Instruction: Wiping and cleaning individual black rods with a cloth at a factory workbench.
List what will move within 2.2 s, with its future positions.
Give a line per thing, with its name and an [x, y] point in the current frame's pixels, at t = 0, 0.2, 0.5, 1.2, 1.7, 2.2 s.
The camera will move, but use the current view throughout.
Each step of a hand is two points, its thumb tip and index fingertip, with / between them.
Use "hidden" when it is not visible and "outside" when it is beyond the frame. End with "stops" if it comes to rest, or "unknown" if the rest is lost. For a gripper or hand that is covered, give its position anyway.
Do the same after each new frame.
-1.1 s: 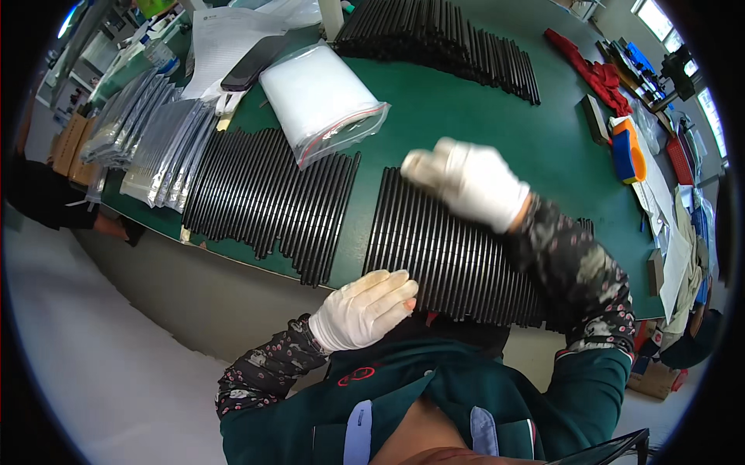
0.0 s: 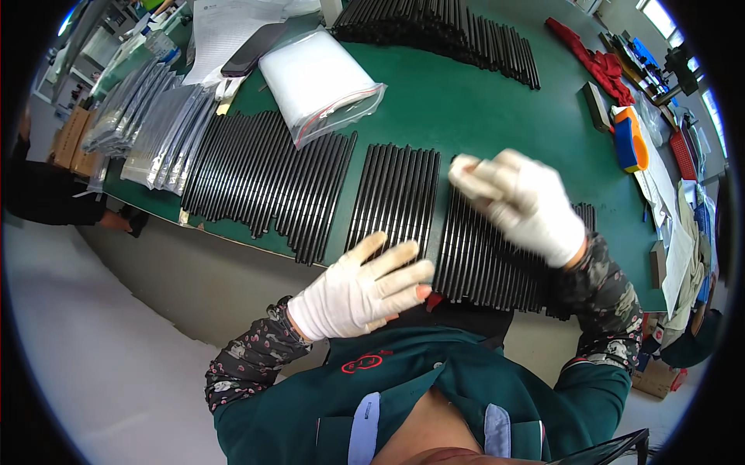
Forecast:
crumpled off-white cloth: [468, 177] [393, 233] [359, 250] [395, 146] [392, 206] [524, 146]
left hand: [385, 319]/[424, 290] [386, 315]/[402, 297] [395, 309]/[405, 298] [402, 305]/[411, 293] [394, 302]/[404, 290] [429, 346]/[470, 317]
right hand: [474, 197]/[460, 176] [409, 246]/[397, 236] [380, 256]/[371, 248] [408, 152]/[394, 145] [409, 220]/[391, 208] [527, 162]/[518, 135]

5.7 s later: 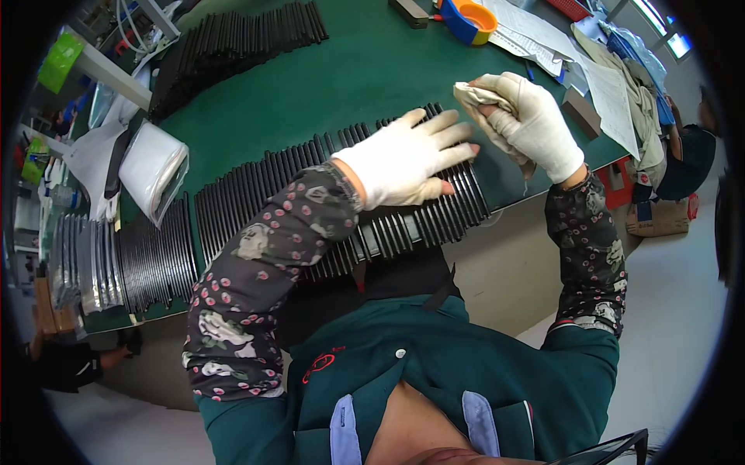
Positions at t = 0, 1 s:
crumpled off-white cloth: [483, 107] [418, 168]
batch of black rods: [442, 192] [423, 204]
left hand: [449, 193]/[473, 149] [410, 154]/[433, 123]
right hand: [482, 109]/[474, 85] [437, 196]/[420, 184]

